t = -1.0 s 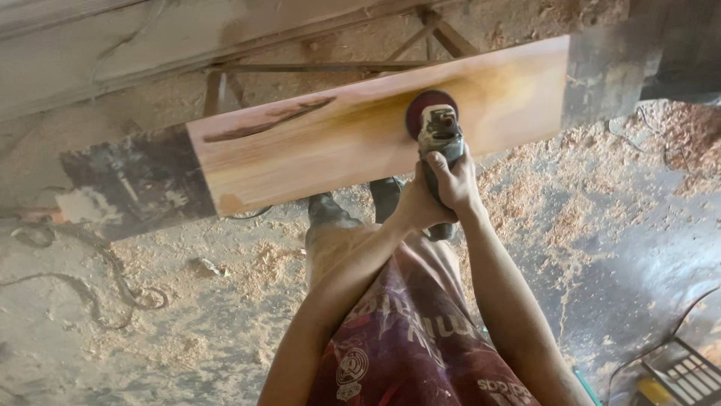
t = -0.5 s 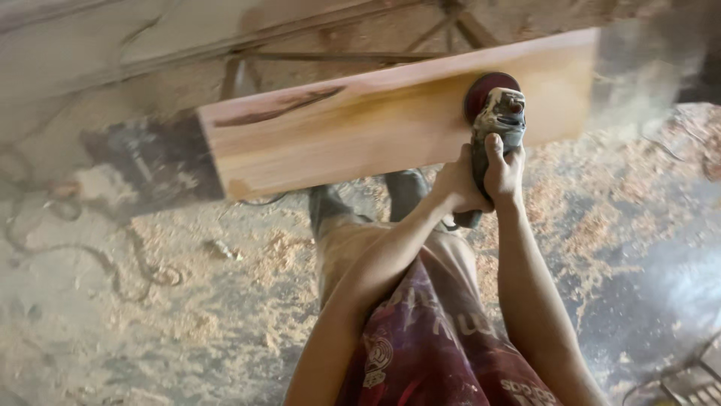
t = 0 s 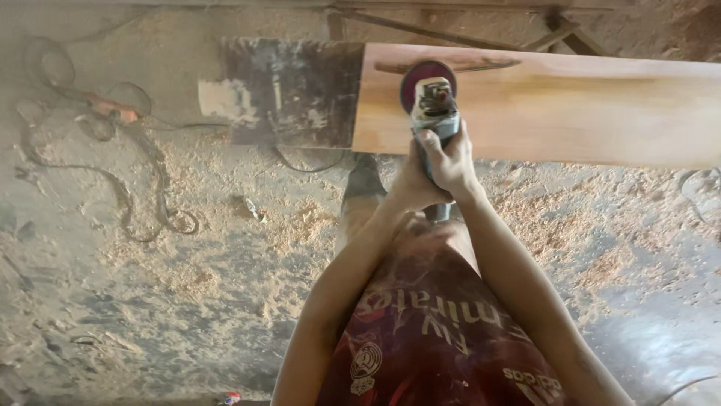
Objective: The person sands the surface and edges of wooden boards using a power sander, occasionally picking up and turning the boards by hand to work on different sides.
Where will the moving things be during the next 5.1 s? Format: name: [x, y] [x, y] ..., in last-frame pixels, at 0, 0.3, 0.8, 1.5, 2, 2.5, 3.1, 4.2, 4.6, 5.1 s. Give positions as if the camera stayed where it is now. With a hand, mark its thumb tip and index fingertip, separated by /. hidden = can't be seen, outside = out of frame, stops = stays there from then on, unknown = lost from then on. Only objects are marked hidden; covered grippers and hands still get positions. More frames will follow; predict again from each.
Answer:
left hand: [455, 193]/[431, 136] [421, 196]/[383, 139] [479, 223]/[455, 163] [455, 192]/[432, 139] [522, 232]/[510, 171] [458, 235]/[432, 173] [510, 249]/[471, 192] [501, 247]/[470, 181] [441, 251]/[404, 195] [474, 268]/[441, 215]
right hand: [425, 133]/[438, 114] [368, 142]/[389, 124] [467, 152]/[476, 136] [408, 137]/[433, 118] [535, 162]/[539, 152] [437, 175]/[451, 154] [479, 192]/[487, 170] [490, 184]/[500, 166] [402, 201]/[412, 178] [435, 222]/[449, 196]

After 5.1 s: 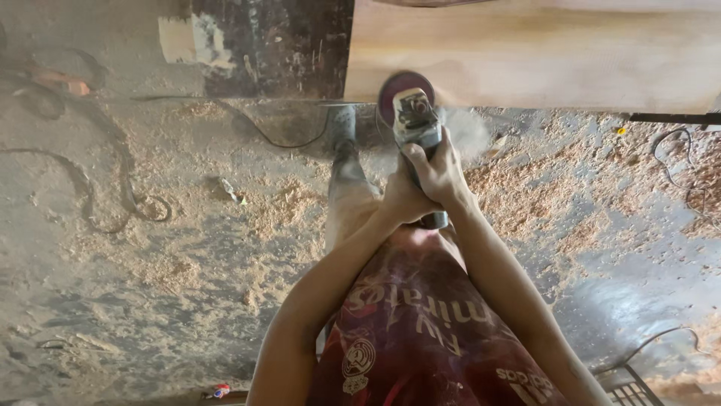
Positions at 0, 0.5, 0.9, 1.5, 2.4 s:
left hand: [451, 200]/[418, 145] [517, 213]/[491, 158] [511, 208]/[492, 154] [458, 203]/[431, 157] [471, 213]/[455, 158]
right hand: [409, 146]/[427, 123] [509, 154]/[511, 139] [518, 146]/[519, 131] [422, 154]/[434, 134] [464, 154]/[485, 137]

